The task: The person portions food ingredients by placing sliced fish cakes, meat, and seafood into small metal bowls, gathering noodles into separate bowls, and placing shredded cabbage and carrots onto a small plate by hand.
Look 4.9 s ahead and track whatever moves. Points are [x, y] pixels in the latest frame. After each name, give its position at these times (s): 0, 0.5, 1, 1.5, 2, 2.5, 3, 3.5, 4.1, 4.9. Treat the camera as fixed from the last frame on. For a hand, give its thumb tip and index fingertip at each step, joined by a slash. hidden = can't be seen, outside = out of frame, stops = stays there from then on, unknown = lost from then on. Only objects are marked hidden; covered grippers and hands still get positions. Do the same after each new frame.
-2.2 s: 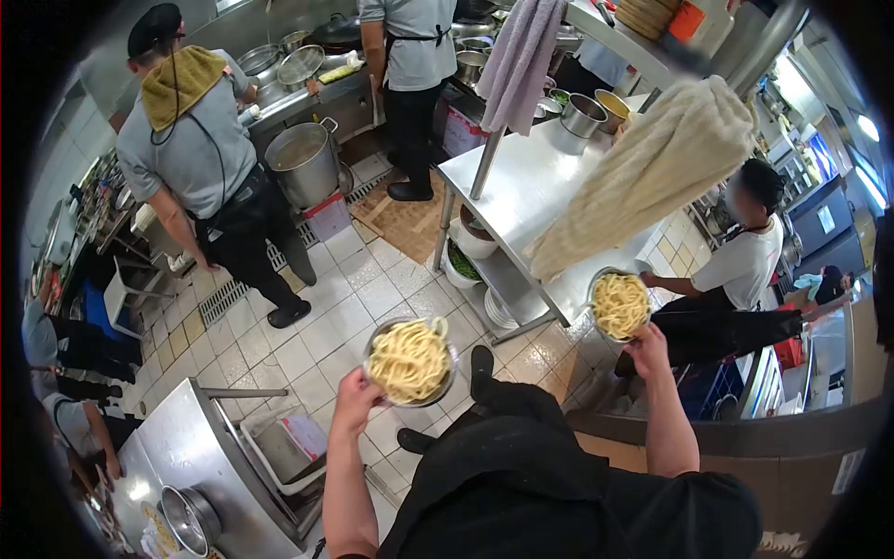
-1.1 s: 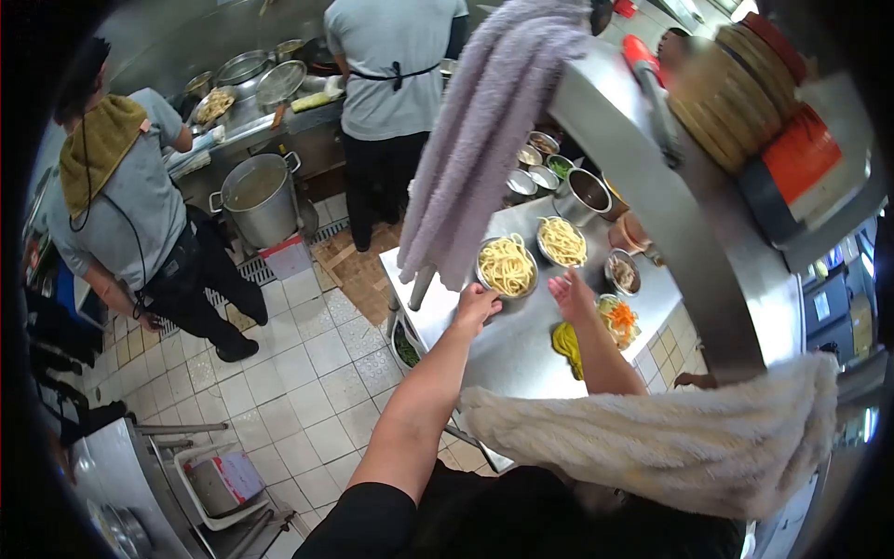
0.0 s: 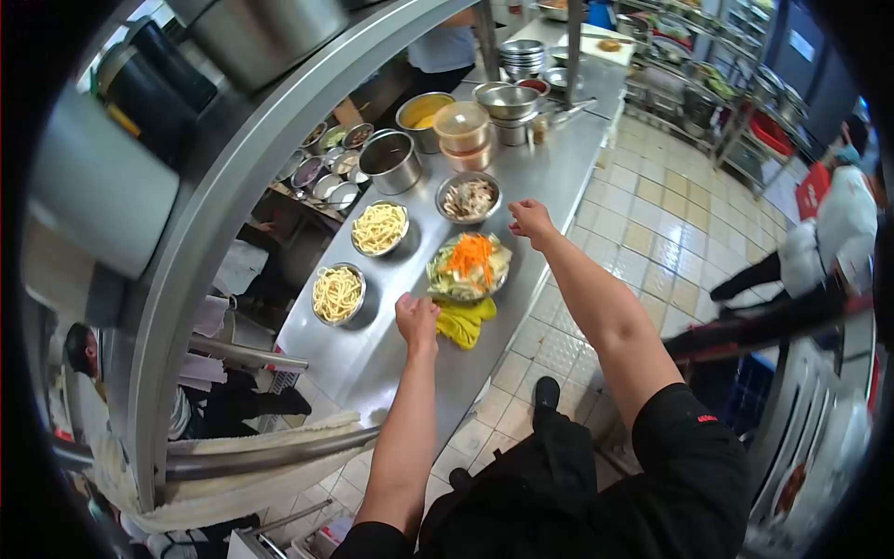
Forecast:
metal bowl of cabbage and carrots: [468, 266] [472, 265] [443, 275] [436, 279] stops
metal bowl of meat and seafood: [468, 198] [452, 210] [433, 218] stops
white square plate: hidden hidden hidden hidden hidden hidden hidden [542, 360] [430, 356] [380, 368]
white square plate: hidden hidden hidden [495, 330] hidden hidden hidden [576, 356] [502, 302] [511, 202]
left hand: [426, 297]/[411, 292] [441, 280]/[432, 271] [411, 288]/[412, 273] [488, 388]/[489, 374] [464, 369]/[473, 373] [462, 368]/[469, 369] [468, 367]/[470, 364] [558, 378]/[548, 357] [438, 374]/[440, 362] [385, 403]/[390, 395]
right hand: [510, 203]/[513, 206] [476, 212]/[480, 201] [498, 228]/[501, 224] [513, 343]/[516, 351] [487, 309]/[484, 288] [488, 310]/[480, 292] [503, 314]/[493, 297] [596, 370]/[593, 362] [537, 308]/[531, 299] [542, 215]/[539, 218]

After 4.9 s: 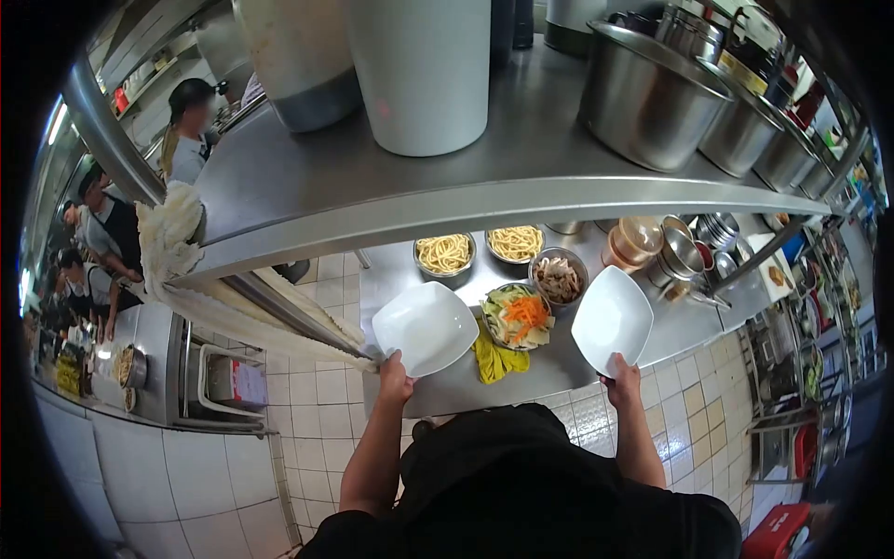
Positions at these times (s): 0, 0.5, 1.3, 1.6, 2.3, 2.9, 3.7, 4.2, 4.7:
metal bowl of noodles: [444, 253] [446, 265] [423, 305] [429, 314] [424, 281] [427, 271] stops
metal bowl of cabbage and carrots: [518, 316] [518, 316] [518, 316] [518, 316] [518, 316] [522, 317] [544, 287] [548, 280] [552, 283]
white square plate: [425, 328] [435, 328] [435, 328] [435, 328] [427, 292] [430, 279] stops
white square plate: [612, 321] [605, 309] [584, 299] [566, 289] [612, 308] [591, 298] [570, 288] [548, 284] [548, 288]
left hand: [396, 348]/[403, 346] [421, 268]/[416, 265] [408, 324]/[402, 326] [407, 339]/[403, 339] [405, 311]/[409, 311] [498, 326]/[493, 327] [518, 295]/[512, 294] [523, 289]/[510, 289] [224, 327]/[209, 314]
right hand: [621, 353]/[616, 351] [618, 340]/[614, 340] [604, 329]/[601, 328] [588, 318]/[584, 316] [628, 344]/[625, 341] [612, 326]/[605, 325] [562, 318]/[569, 312] [546, 313]/[550, 310] [613, 305]/[608, 308]

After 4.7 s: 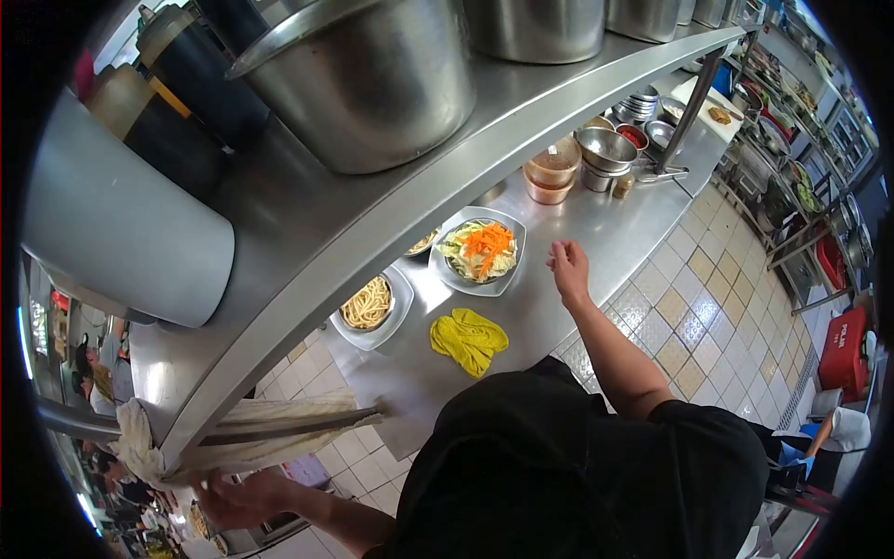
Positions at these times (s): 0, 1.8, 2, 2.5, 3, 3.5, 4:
left hand: [216, 482]/[204, 475] [221, 470]/[220, 450] [230, 462]/[216, 452] [231, 343]/[230, 325] [377, 191]/[338, 194] [213, 435]/[215, 419] [238, 414]/[244, 409]
right hand: [556, 244]/[554, 247] [669, 178]/[659, 171] [621, 184]/[633, 172] [644, 328]/[637, 327] [611, 269]/[608, 276] [613, 271]/[610, 270] [582, 312]/[577, 308]

